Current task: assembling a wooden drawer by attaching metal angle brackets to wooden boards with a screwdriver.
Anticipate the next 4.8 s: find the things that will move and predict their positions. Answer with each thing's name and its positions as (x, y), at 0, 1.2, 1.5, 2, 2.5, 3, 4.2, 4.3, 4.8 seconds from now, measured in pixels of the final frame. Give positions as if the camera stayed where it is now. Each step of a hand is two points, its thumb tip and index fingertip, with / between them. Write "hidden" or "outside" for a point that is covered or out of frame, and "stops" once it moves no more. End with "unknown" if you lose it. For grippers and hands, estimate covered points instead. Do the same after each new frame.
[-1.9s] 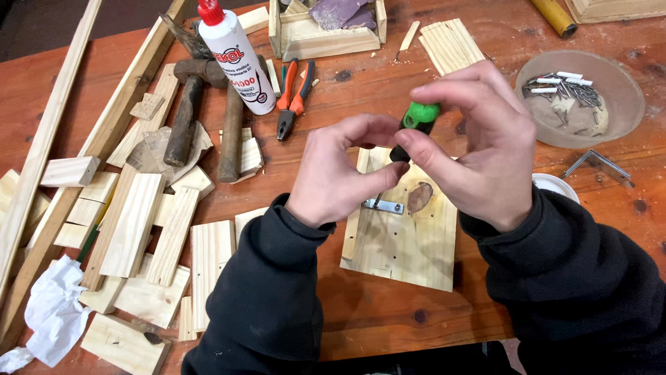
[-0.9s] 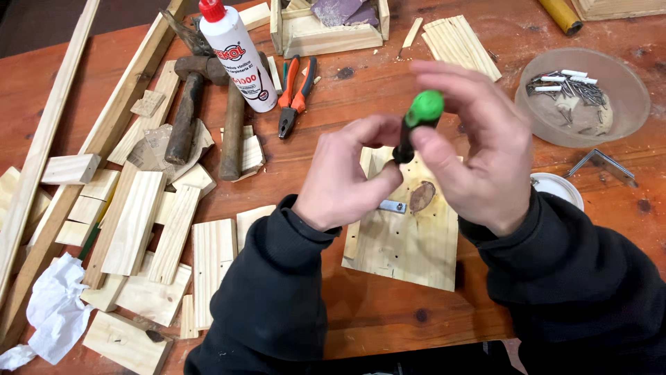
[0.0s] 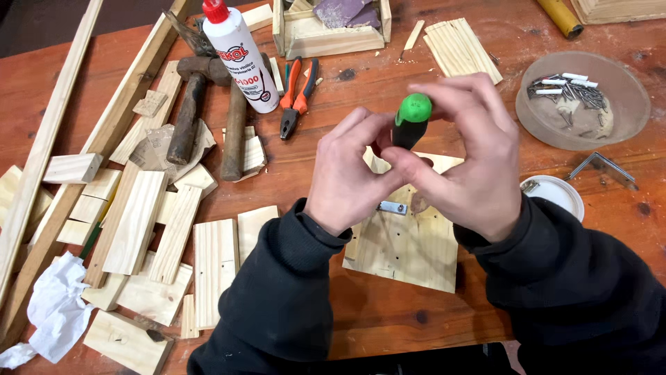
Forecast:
green and black screwdriver: (408, 127) (585, 132) (634, 230) (651, 299) (604, 306) (596, 325) (452, 119) (442, 115) (434, 112)
left hand: (420, 160)/(405, 129) (382, 195)/(379, 204) (395, 202)/(385, 212) (393, 194)/(385, 194) (497, 248)/(497, 248) (536, 202)/(530, 199) (429, 154)/(441, 141) (429, 159)/(439, 140) (420, 154)/(430, 138)
right hand: (384, 147)/(411, 86) (569, 136)/outside (648, 238)/outside (661, 317)/outside (596, 323)/(644, 341) (587, 339)/(627, 355) (445, 124)/(470, 73) (436, 119)/(453, 66) (424, 120)/(447, 72)

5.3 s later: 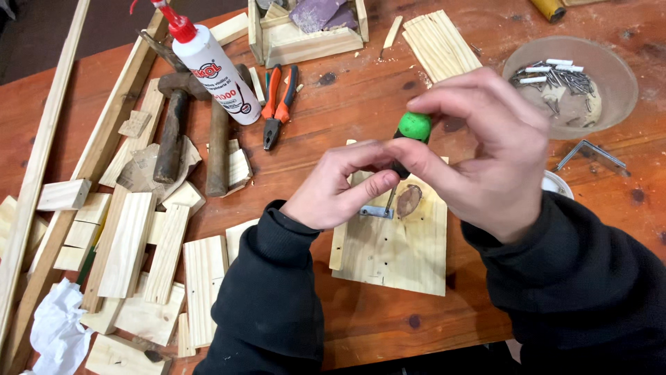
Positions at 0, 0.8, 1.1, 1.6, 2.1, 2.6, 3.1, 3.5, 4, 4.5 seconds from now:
green and black screwdriver: (410, 138) (393, 149) (404, 139) (410, 139) (413, 134) (412, 133) (403, 138) (412, 142) (403, 145) (387, 156)
left hand: (396, 179)/(409, 163) (403, 174)/(374, 165) (414, 181)/(408, 151) (415, 175)/(401, 130) (412, 181)/(401, 132) (408, 172)/(402, 118) (399, 174)/(404, 128) (405, 174)/(402, 122) (410, 183)/(404, 126) (410, 179)/(407, 174)
right hand: (389, 133)/(414, 105) (403, 150)/(384, 104) (378, 146)/(397, 92) (378, 144)/(404, 99) (385, 140)/(400, 98) (401, 132)/(401, 94) (422, 139)/(400, 98) (425, 140)/(416, 100) (414, 153)/(392, 105) (382, 167)/(375, 116)

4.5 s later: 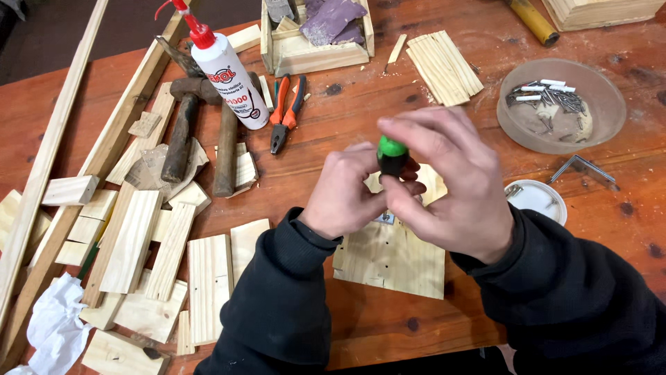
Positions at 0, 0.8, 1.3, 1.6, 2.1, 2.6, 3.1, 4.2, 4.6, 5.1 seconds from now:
green and black screwdriver: (391, 164) (506, 264) (493, 290) (493, 297) (493, 297) (487, 286) (506, 275) (412, 181) (467, 298) (465, 328)
wide wooden board with knot: (392, 231) (392, 231) (392, 231) (392, 231) (392, 231) (392, 231) (392, 231) (367, 139) stops
narrow wooden board with bracket: (340, 250) (340, 250) (340, 250) (340, 250) (340, 250) (340, 250) (340, 250) (347, 223) (343, 230) (353, 253)
metal angle bracket: (383, 218) (383, 218) (383, 218) (383, 218) (383, 218) (383, 218) (383, 218) (358, 244) (356, 250) (362, 272)
left hand: (413, 185)/(410, 181) (393, 207)/(416, 199) (525, 262)/(550, 250) (554, 261)/(568, 250) (511, 231)/(522, 217) (436, 250)/(432, 243) (423, 245)/(421, 238) (344, 233)/(333, 208) (338, 246)/(327, 222) (343, 261)/(340, 236)
right hand: (389, 171)/(386, 123) (507, 281)/(537, 294) (504, 307)/(527, 280) (569, 277)/(571, 271) (563, 227)/(564, 224) (472, 309)/(484, 264) (474, 296)/(505, 254) (400, 190)/(407, 163) (474, 310)/(450, 286) (469, 331)/(442, 317)

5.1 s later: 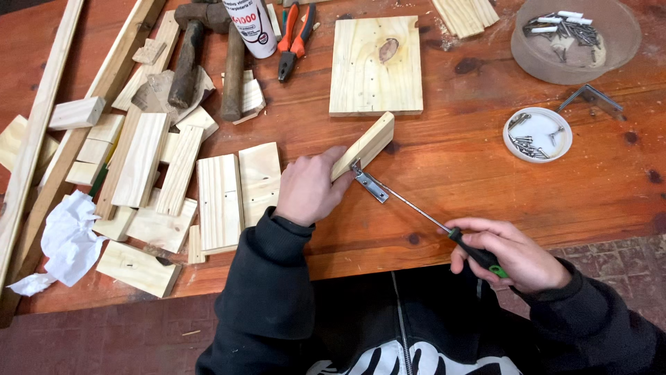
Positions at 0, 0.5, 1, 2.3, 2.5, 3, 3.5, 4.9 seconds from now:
green and black screwdriver: (463, 242) (463, 241) (464, 238) (460, 219) (467, 224) (467, 218) (468, 223) (475, 216)
right hand: (467, 240)/(442, 231) (466, 237)/(440, 233) (457, 221)/(447, 252) (460, 222)/(458, 209) (451, 231)/(466, 198) (456, 226)/(466, 200) (454, 230)/(469, 193) (461, 222)/(466, 205)

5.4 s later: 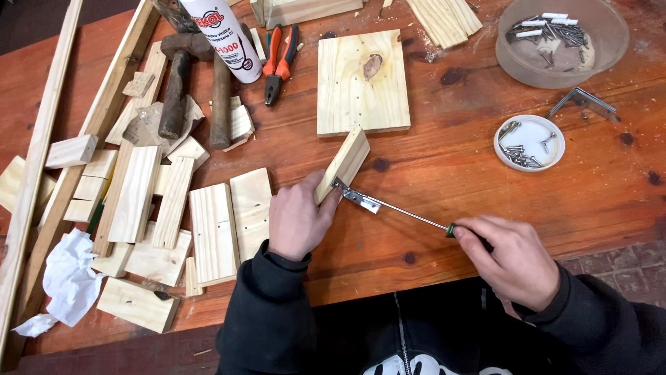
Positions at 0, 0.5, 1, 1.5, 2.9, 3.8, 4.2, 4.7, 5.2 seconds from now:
green and black screwdriver: (457, 232) (459, 238) (469, 171) (475, 179) (475, 182) (468, 240) (464, 241) (471, 230) (386, 301)
narrow wooden board with bracket: (343, 165) (343, 165) (345, 166) (345, 163) (409, 162) (360, 162) stops
metal angle bracket: (358, 198) (357, 199) (358, 200) (342, 185) (421, 192) (372, 196) stops
left hand: (338, 191)/(330, 181) (338, 190)/(328, 185) (339, 191)/(326, 186) (339, 194)/(330, 179) (400, 186)/(389, 162) (353, 188)/(340, 184) (354, 187)/(339, 183) (356, 184)/(339, 188) (358, 189)/(344, 185)
right hand: (459, 234)/(455, 226) (451, 243)/(448, 224) (468, 180)/(473, 162) (351, 196)/(358, 192) (470, 203)/(478, 171) (466, 248)/(448, 237) (465, 244)/(443, 238) (467, 240)/(467, 215) (374, 300)/(385, 266)

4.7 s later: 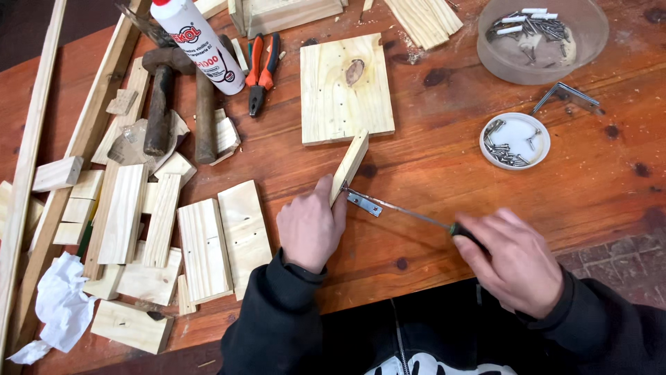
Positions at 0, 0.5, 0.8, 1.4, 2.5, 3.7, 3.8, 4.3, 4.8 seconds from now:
green and black screwdriver: (461, 231) (380, 308) (365, 288) (444, 232) (454, 246) (461, 249) (459, 248) (459, 249) (448, 238)
right hand: (458, 242)/(456, 216) (368, 308)/(377, 273) (367, 292)/(368, 281) (439, 250)/(426, 219) (448, 256)/(433, 234) (460, 236)/(436, 250) (457, 235)/(434, 249) (458, 238)/(435, 251) (460, 231)/(446, 224)

